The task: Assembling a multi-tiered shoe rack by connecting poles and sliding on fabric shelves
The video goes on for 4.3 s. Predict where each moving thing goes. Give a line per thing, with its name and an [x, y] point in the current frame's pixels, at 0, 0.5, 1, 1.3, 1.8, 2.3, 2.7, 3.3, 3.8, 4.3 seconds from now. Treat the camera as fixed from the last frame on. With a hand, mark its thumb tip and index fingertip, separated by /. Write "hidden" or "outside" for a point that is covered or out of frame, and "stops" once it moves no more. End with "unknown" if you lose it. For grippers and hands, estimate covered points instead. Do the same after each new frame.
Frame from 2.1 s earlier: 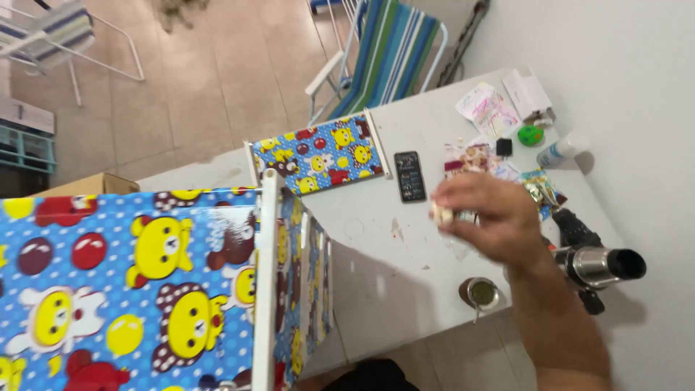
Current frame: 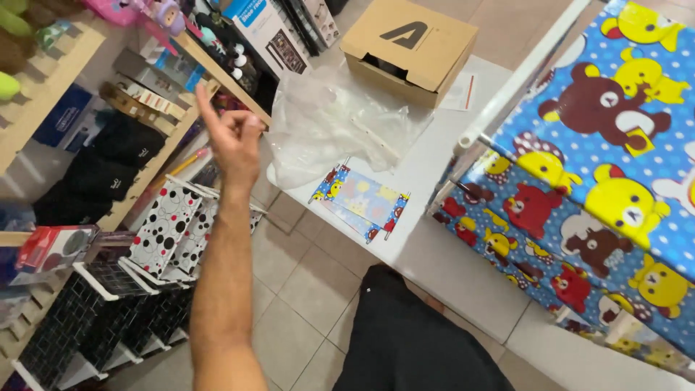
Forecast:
blue cartoon-print side panel with two metal rods: [369, 200] [370, 196] [362, 200] [351, 190] [364, 174] [428, 198] [416, 96] outside outside outside
left hand: [252, 120]/[201, 90] [348, 181]/[344, 170] [338, 180]/[340, 178] [351, 175]/[356, 178] [322, 151]/[367, 109] [333, 102]/[349, 71] [264, 82]/outside [573, 129]/outside [603, 149]/outside [595, 189]/[642, 89]

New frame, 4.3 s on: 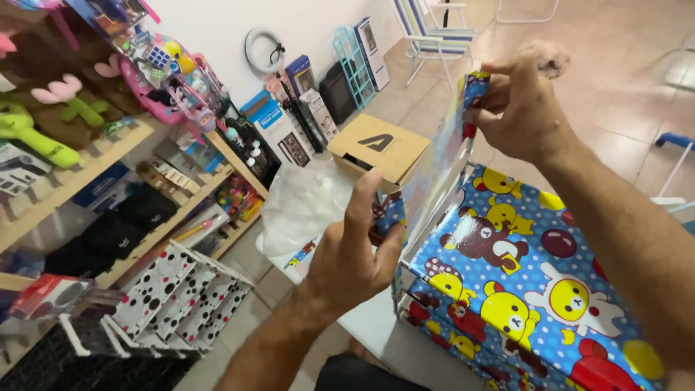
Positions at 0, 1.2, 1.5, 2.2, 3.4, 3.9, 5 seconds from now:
blue cartoon-print side panel with two metal rods: [432, 163] [440, 168] [442, 164] [447, 167] [447, 178] [425, 173] [425, 173]
blue cartoon-print side panel with two metal rods: [303, 256] [303, 256] [303, 256] [303, 256] [303, 256] [303, 256] [331, 276]
left hand: [398, 229]/[376, 173] [401, 248]/[391, 216] [399, 251]/[388, 226] [402, 247]/[394, 212] [406, 234]/[397, 203] [371, 231]/[348, 189] [302, 263]/[303, 262]
right hand: [471, 108]/[491, 67] [466, 118]/[492, 69] [470, 117]/[493, 69] [490, 103]/[497, 81] [504, 67]/[496, 98] [514, 54]/[488, 78] outside/[383, 390]

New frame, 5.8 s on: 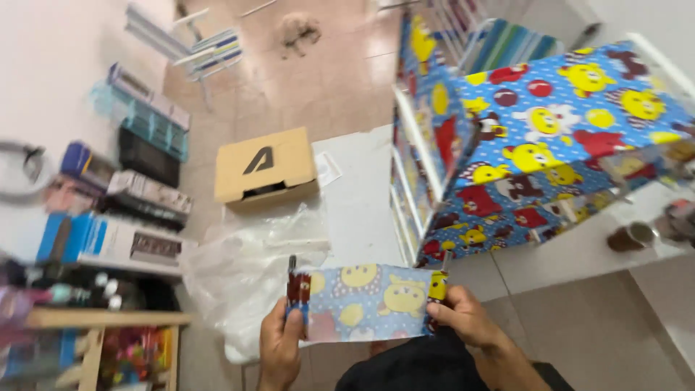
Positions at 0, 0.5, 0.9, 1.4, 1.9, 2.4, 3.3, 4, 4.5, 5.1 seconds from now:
blue cartoon-print side panel with two metal rods: [367, 303] [551, 290] outside outside outside outside outside outside outside outside
left hand: [302, 310]/[315, 306] [452, 279]/[420, 234] outside outside outside outside outside outside outside outside
right hand: [430, 303]/[426, 305] [679, 302]/outside outside outside outside outside outside outside outside outside

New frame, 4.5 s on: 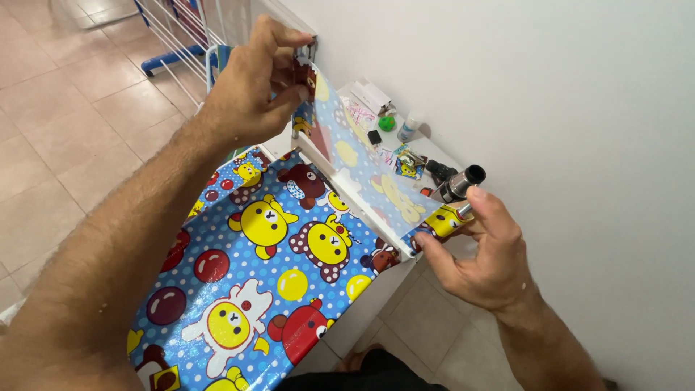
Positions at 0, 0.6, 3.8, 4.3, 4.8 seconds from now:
blue cartoon-print side panel with two metal rods: [369, 168] [381, 167] [398, 175] stops
mate cup with metal straw: hidden hidden [621, 180] [625, 182] [560, 195]
right hand: [425, 237]/[473, 193] [431, 239]/[472, 198] [660, 171]/[640, 151] [666, 178]/[646, 152] [574, 208]/[557, 163]

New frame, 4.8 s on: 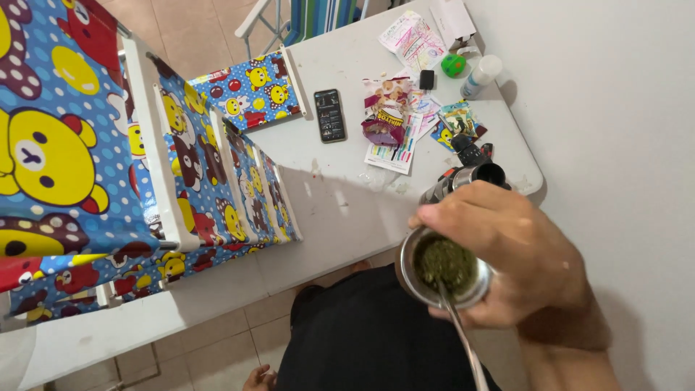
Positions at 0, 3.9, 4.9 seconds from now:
blue cartoon-print shelf with white end bars: [245, 93] hidden outside

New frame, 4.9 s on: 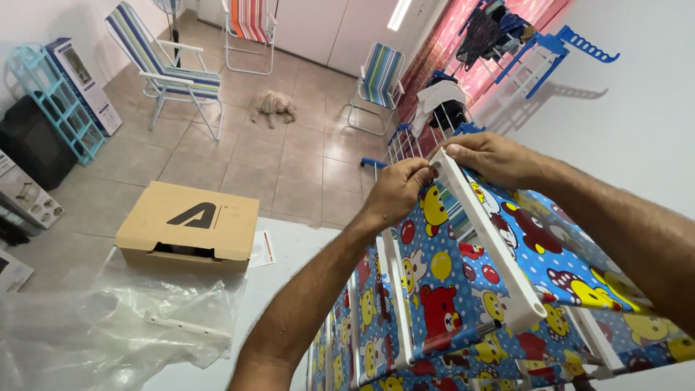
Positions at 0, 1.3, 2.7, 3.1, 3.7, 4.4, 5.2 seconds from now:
blue cartoon-print side panel with two metal rods: [437, 272] [421, 227] [408, 270] [408, 270] hidden hidden hidden
blue cartoon-print side panel with two metal rods: [641, 331] [641, 331] [641, 331] [568, 324] [498, 317] [537, 321] [582, 324]
blue cartoon-print shelf with white end bars: [559, 250] [562, 234] [588, 240] [438, 198] [652, 244] [676, 248] outside
left hand: [433, 170]/[441, 181] [491, 335]/[483, 333] [414, 265]/[413, 268] [332, 176]/[330, 178] [671, 249]/[636, 239] [654, 244]/[627, 255] outside
right hand: [441, 152]/[423, 169] [497, 357]/[475, 291] outside outside [607, 254]/[583, 249] [615, 251]/[581, 258] [673, 329]/[668, 320]

